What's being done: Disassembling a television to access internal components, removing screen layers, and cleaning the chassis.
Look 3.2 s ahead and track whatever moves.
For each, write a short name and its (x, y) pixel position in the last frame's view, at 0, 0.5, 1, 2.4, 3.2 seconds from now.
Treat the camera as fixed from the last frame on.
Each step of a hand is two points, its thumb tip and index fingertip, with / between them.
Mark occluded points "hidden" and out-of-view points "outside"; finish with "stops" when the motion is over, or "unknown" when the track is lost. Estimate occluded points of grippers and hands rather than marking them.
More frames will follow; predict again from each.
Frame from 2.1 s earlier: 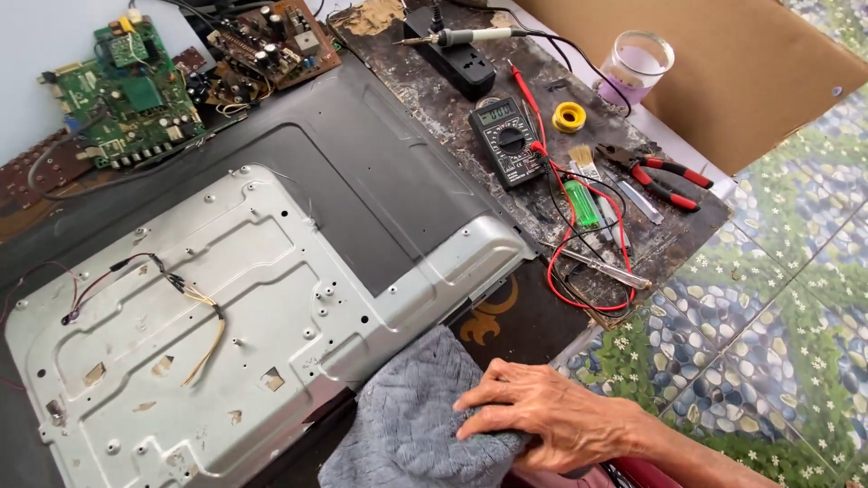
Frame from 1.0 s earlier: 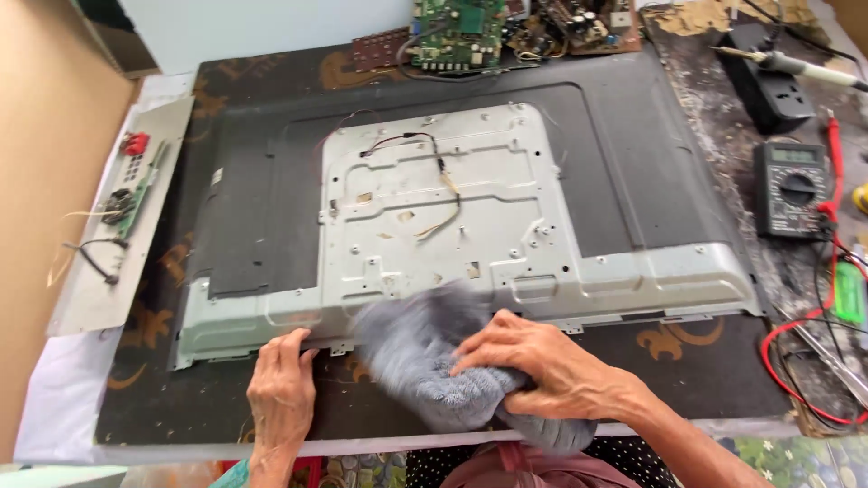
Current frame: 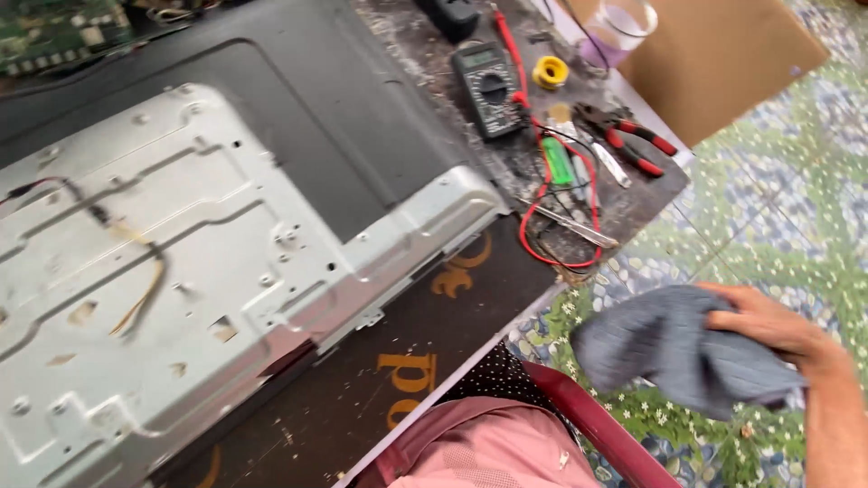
blue-gray herringbone towel: (678, 350) (559, 330) (553, 322) (328, 394) (327, 402)
right hand: (682, 317)/(664, 293) (599, 303)/(593, 292) (599, 309)/(597, 305) (444, 383)/(411, 314) (407, 356)/(398, 290)

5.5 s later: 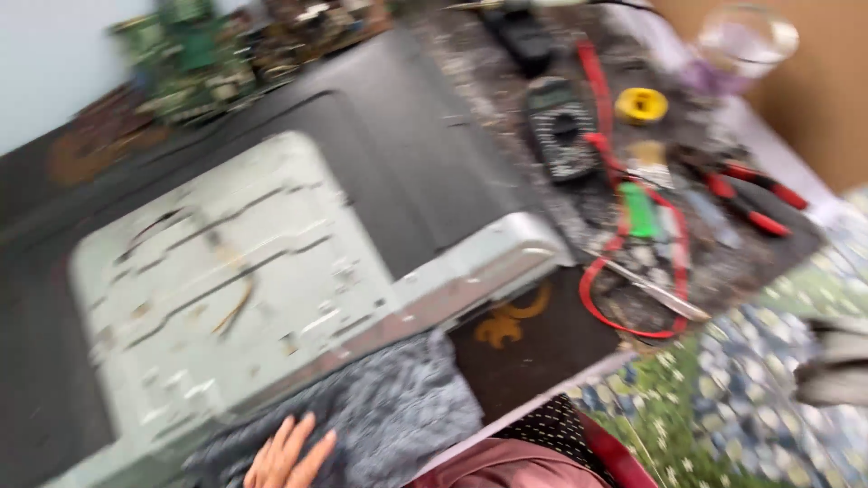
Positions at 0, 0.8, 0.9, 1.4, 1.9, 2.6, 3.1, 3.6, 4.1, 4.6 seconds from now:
light gray terry rag: (833, 361) (418, 133) (414, 113) outside outside outside outside outside outside (162, 484)
right hand: (789, 340)/(788, 330) (413, 163)/(404, 128) (416, 145)/(408, 112) outside outside outside outside outside outside outside

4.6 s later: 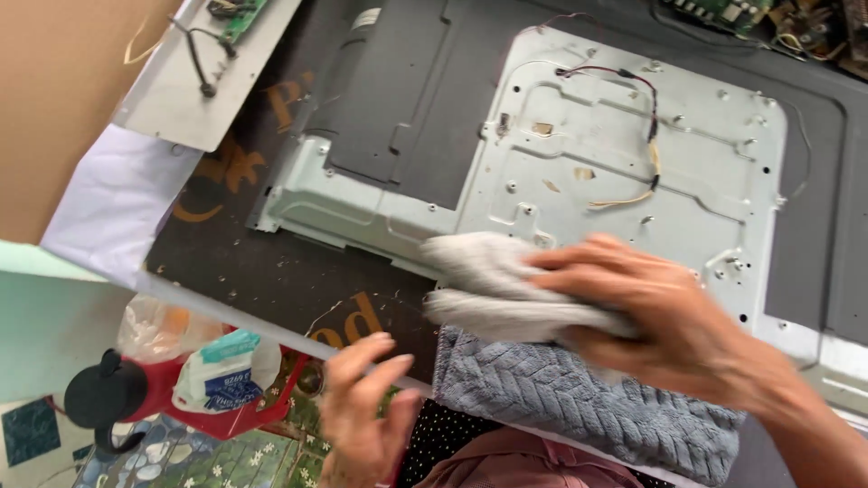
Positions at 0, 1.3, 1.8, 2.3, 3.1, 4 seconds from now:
blue-gray herringbone towel: (586, 403) (608, 394) (585, 409) (605, 404) (655, 394) (633, 376)
light gray terry rag: (513, 287) outside stops
left hand: (423, 391)/(415, 355) (529, 379)/(535, 379) unknown
right hand: (597, 342)/(566, 288) (713, 389)/(728, 353) outside/(729, 470) (697, 466)/(722, 404) (780, 457)/(767, 438) (661, 468)/(676, 387)

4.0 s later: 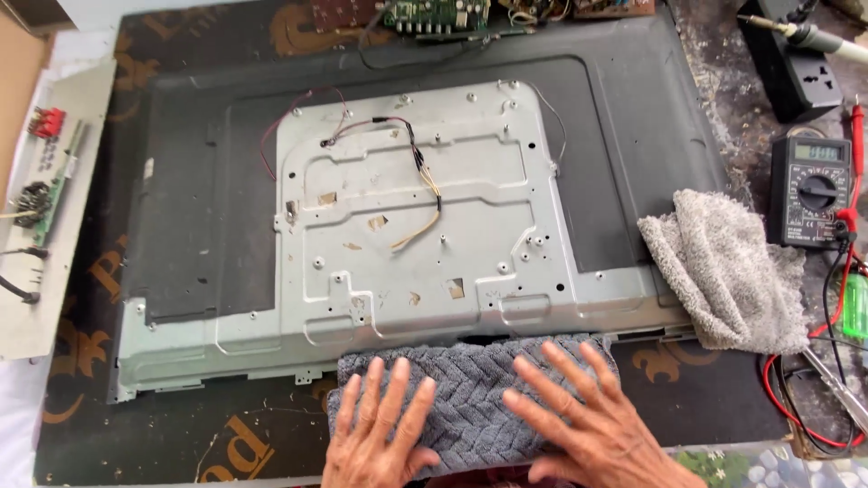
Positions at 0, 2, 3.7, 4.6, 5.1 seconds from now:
light gray terry rag: (726, 271) (652, 85) (642, 83) (649, 83) (652, 83)
left hand: (449, 471)/(442, 390) outside outside (94, 218)/(99, 176) (337, 143)/(329, 126)
right hand: (523, 477)/(502, 397) (597, 96)/(595, 57) (589, 95)/(594, 58) (602, 99)/(604, 60) (594, 94)/(599, 63)

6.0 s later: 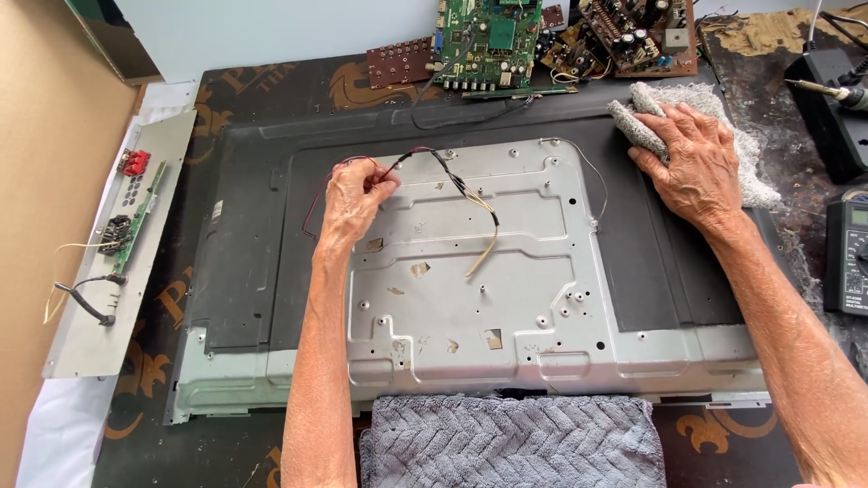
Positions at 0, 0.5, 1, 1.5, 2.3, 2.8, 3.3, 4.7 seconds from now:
light gray terry rag: (692, 140) (688, 139) (691, 141) (689, 143) (667, 125) (656, 124) (648, 126) (687, 142)
red, black and yellow wire harness: (456, 180) (370, 211) (242, 180) (255, 191) (261, 190) (265, 189) (336, 127) (336, 127)
left hand: (391, 185)/(393, 187) (338, 180)/(336, 182) (275, 185)/(288, 191) (283, 197)/(298, 205) (263, 194)/(271, 216) (242, 185)/(253, 212) (231, 198)/(235, 206) (366, 205)/(371, 182)

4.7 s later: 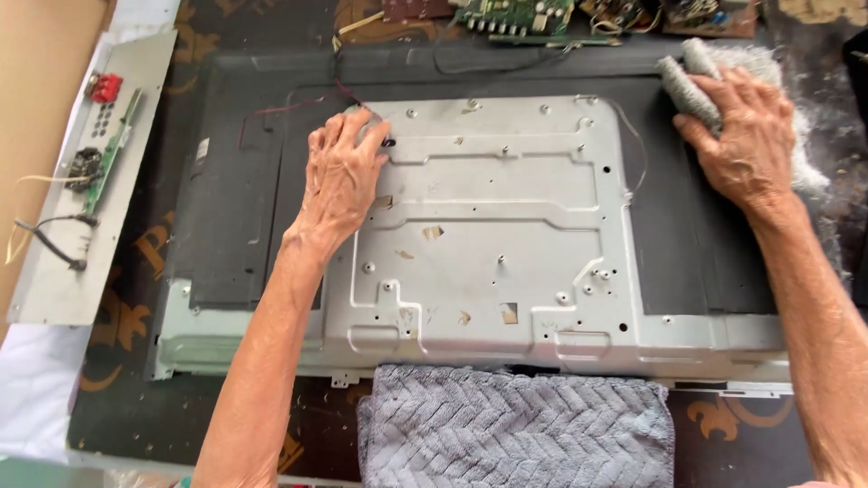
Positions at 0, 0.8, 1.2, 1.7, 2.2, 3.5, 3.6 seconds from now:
light gray terry rag: (743, 111) (766, 100) (772, 92) (748, 141) stops
narrow green circuit strip with gray cable: (556, 41) (556, 41) (556, 41) (556, 41) (560, 29) (555, 7) (555, 7)
left hand: (378, 155)/(387, 128) (579, 88)/(601, 45) (437, 61)/(433, 27) (304, 79)/(288, 45) (108, 182)/(33, 163) (84, 214)/(5, 215) (45, 224)/(1, 211)
right hand: (687, 119)/(700, 73) (682, 115)/(702, 66) (691, 121)/(700, 99) (580, 61)/(580, 42) (522, 33)/(530, 32) (360, 55)/(388, 53) (343, 76)/(366, 52)

